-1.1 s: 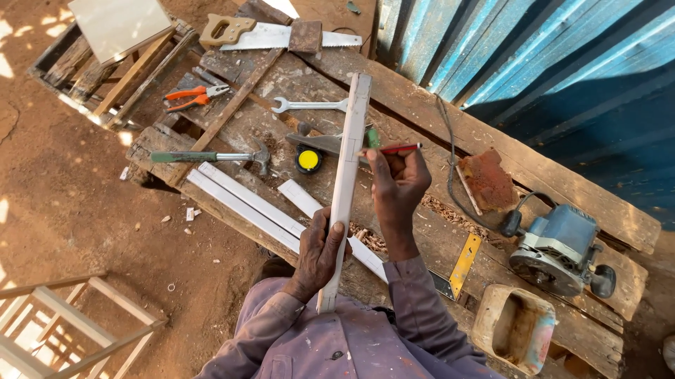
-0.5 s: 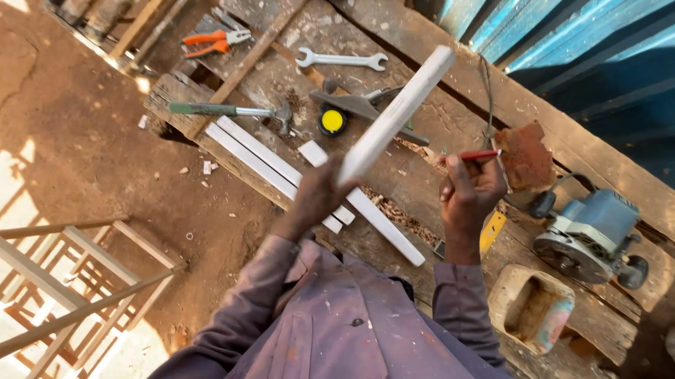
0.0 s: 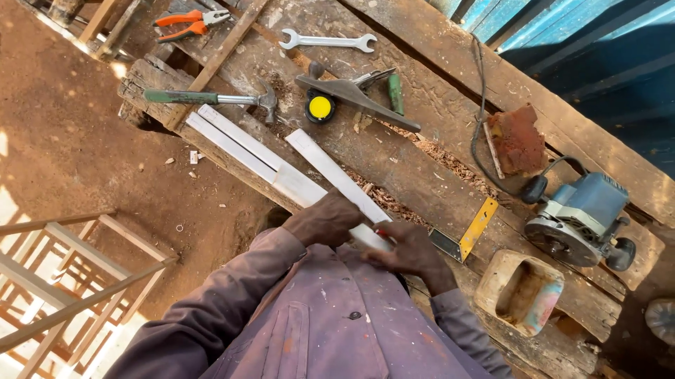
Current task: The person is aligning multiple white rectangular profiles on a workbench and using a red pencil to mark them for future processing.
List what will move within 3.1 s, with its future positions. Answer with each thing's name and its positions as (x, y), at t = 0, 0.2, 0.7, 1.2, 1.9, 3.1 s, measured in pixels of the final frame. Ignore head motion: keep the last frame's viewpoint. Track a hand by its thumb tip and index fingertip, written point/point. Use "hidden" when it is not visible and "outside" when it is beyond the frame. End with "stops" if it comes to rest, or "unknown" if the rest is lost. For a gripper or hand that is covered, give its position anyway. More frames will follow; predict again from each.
red pencil: (383, 224) (383, 223) (383, 199) (367, 205) hidden (440, 210)
white rectangular profile: (332, 208) (345, 195) (351, 196) (332, 183) (434, 207) (437, 194)
white rectangular profile: (342, 182) (342, 182) (342, 182) (344, 164) (443, 174) (466, 191)
pair of white rectangular profiles: (258, 159) (258, 159) (258, 159) (271, 160) (371, 143) (421, 185)
left hand: (353, 242)/(349, 228) (367, 217)/(369, 195) (272, 183)/(270, 194) (285, 157)/(257, 167) (380, 167)/(352, 150) (400, 187)/(385, 191)
right hand: (364, 256)/(373, 230) (367, 239)/(385, 227) (369, 213)/(382, 201) (363, 225)/(374, 208) (414, 224)/(433, 222) (424, 201)/(439, 207)

